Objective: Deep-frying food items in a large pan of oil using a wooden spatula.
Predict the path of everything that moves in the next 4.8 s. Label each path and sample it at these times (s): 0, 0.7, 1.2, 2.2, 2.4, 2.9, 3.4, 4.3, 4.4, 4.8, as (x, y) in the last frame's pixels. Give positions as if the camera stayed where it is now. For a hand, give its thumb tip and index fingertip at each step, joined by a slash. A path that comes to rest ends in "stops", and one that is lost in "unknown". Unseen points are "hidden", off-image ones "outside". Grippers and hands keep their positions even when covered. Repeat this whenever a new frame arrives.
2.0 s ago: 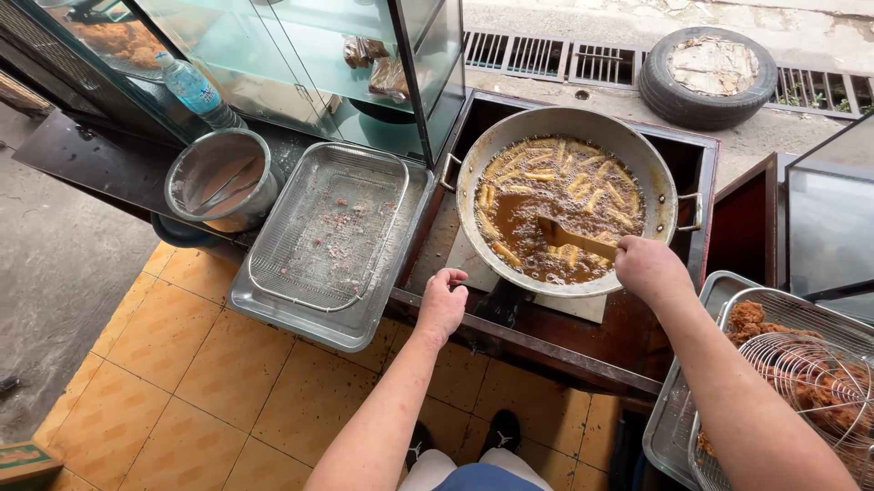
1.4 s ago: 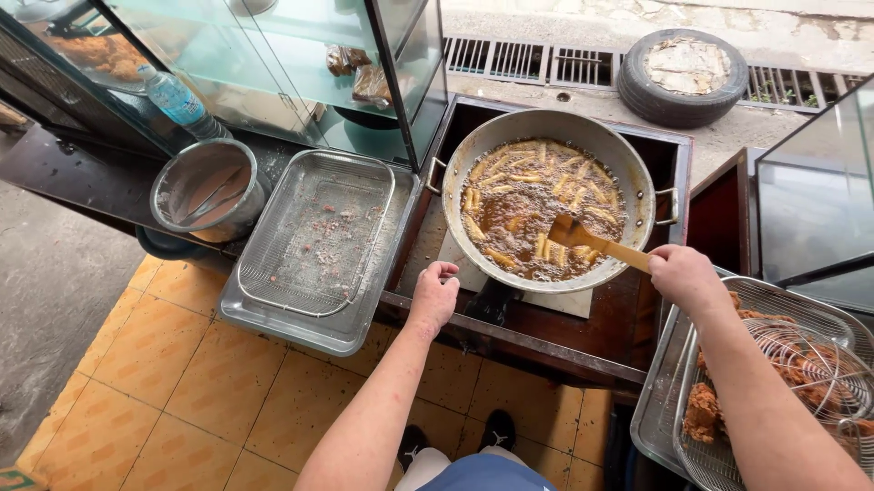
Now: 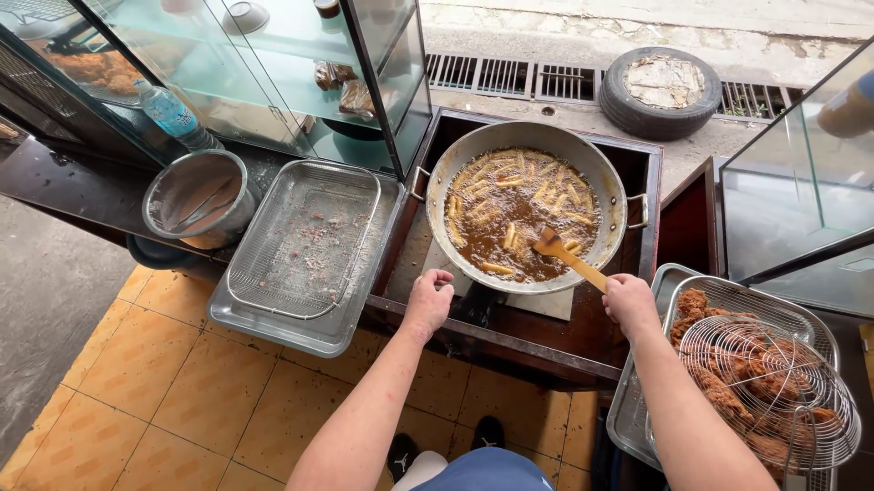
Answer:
wooden spatula: (576, 263) (612, 262) (581, 242) (568, 258) (557, 255) (526, 238) (502, 234) (510, 254) (511, 249) (525, 238)
left hand: (449, 288)/(448, 279) (451, 284)/(451, 275) (445, 284)/(445, 276) (444, 290)/(444, 283) (438, 290)/(438, 284) (431, 288)/(432, 282) (412, 295)/(416, 288) (417, 305)/(422, 299) (421, 304)/(426, 298) (427, 296)/(431, 290)
right hand: (612, 283)/(603, 282) (650, 279)/(643, 286) (615, 260)/(607, 265) (601, 263)/(594, 266) (593, 261)/(586, 264) (566, 247)/(561, 249) (536, 251)/(538, 246) (538, 280)/(543, 278) (539, 278)/(542, 275) (551, 266)/(552, 258)

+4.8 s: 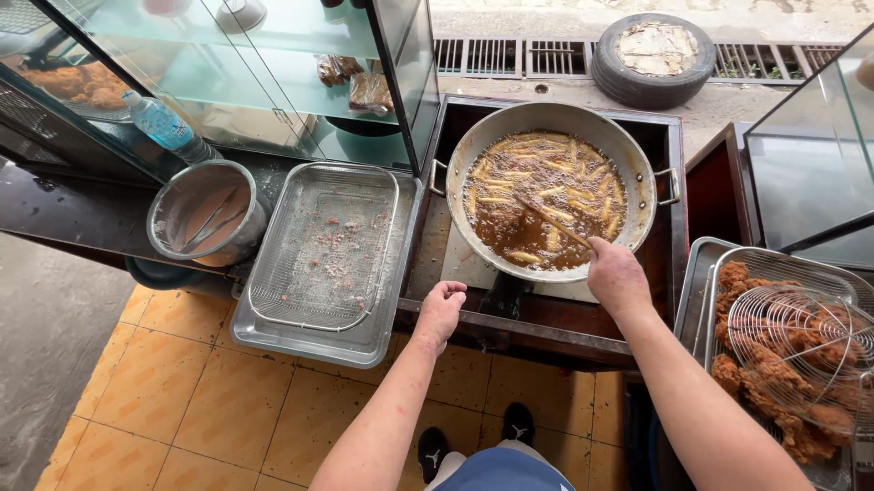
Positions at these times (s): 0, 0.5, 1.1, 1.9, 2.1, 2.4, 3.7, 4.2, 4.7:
wooden spatula: (559, 226) (577, 206) (559, 184) (567, 229) (575, 243) (588, 253) (556, 203) (533, 174) (529, 205)
left hand: (463, 295)/(465, 289) (462, 291)/(463, 285) (443, 300)/(443, 295) (456, 294)/(459, 289) (466, 298)/(469, 292) (473, 301)/(476, 295) (454, 255)/(458, 249) (437, 274)/(440, 268) (434, 280)/(438, 274)
right hand: (590, 252)/(588, 244) (603, 227)/(602, 221) (577, 199)/(571, 196) (600, 230)/(587, 230) (612, 245)/(597, 240) (633, 258)/(622, 251) (577, 230)/(569, 219) (555, 190)/(552, 189) (552, 212)/(549, 216)

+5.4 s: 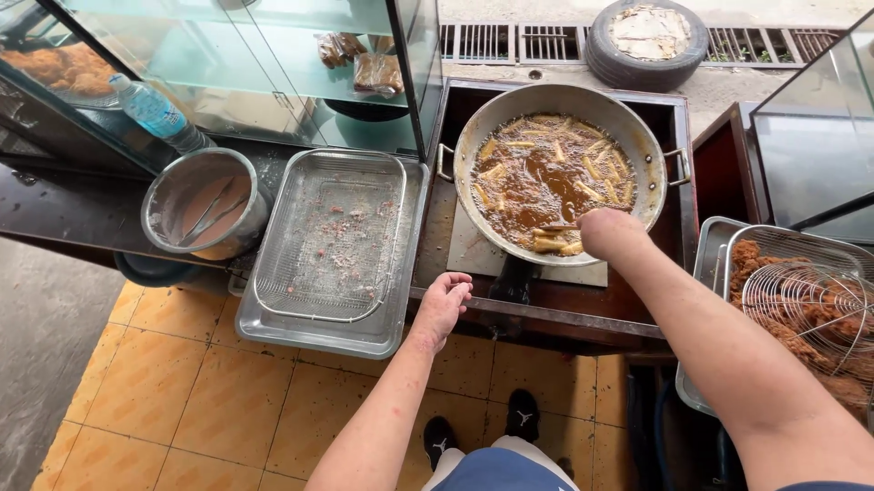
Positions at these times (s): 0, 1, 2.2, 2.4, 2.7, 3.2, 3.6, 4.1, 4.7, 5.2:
wooden spatula: (564, 228) (564, 159) (611, 233) (612, 263) (590, 263) (582, 231) (590, 199) (574, 159) (556, 179) (563, 194)
left hand: (466, 285)/(471, 281) (460, 265)/(462, 260) (476, 295)/(480, 291) (489, 307)/(493, 303) (488, 306)/(492, 302) (478, 281)/(481, 277) (482, 263)/(484, 260) (473, 264)/(475, 260) (463, 274)/(465, 270) (461, 286)/(466, 282)
right hand: (594, 235)/(579, 233) (584, 185)/(578, 175) (653, 245)/(654, 239) (662, 272)/(661, 267) (621, 278)/(621, 273) (599, 245)/(600, 249) (610, 214)/(607, 215) (593, 176)/(590, 176) (576, 186)/(571, 185) (597, 211)/(599, 205)

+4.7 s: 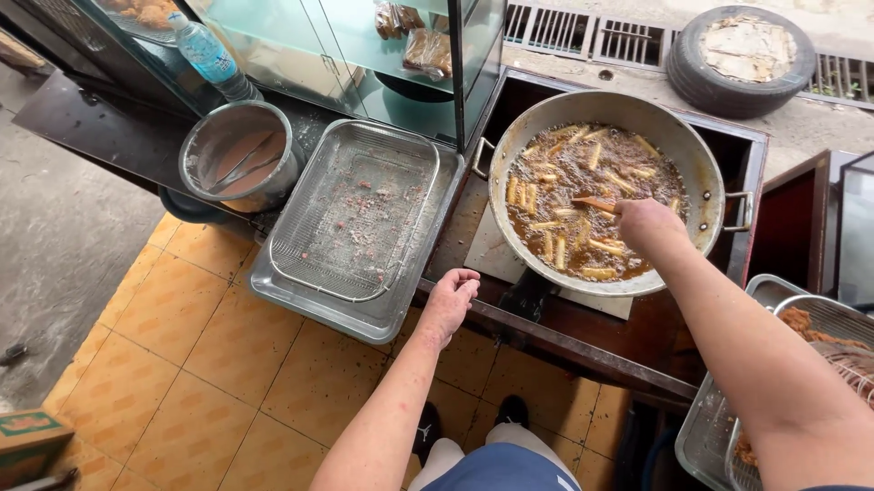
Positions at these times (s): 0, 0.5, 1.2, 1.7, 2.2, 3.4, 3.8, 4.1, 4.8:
wooden spatula: (601, 205) (603, 225) (599, 313) (609, 296) (657, 255) (668, 230) (652, 235) (673, 226) (629, 247)
left hand: (476, 282)/(479, 278) (470, 295)/(477, 291) (478, 316)/(487, 314) (491, 311)/(499, 309) (521, 309)/(526, 305) (528, 305)/(531, 301) (532, 310)/(537, 306) stops
right hand: (621, 217)/(616, 215) (635, 253)/(640, 246) (632, 333)/(638, 327) (639, 315)/(646, 309) (705, 271)/(702, 271) (704, 252)/(700, 250) (695, 255)/(690, 253) (709, 256)/(704, 255) (675, 266)/(671, 268)

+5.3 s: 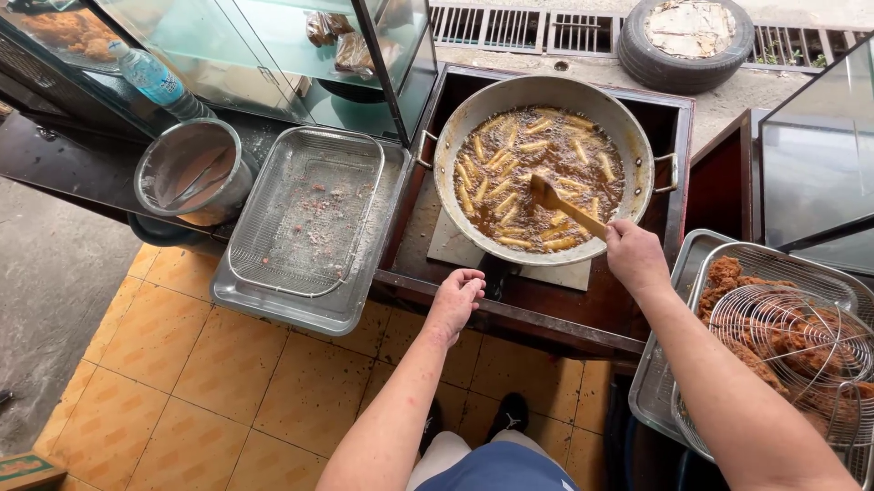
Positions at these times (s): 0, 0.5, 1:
wooden spatula: (572, 211) (519, 233) (526, 244)
left hand: (479, 281)/(484, 277) (456, 279)/(462, 274) (432, 278)/(439, 275)
right hand: (608, 228)/(608, 227) (565, 245)/(567, 243) (562, 261)/(565, 261)

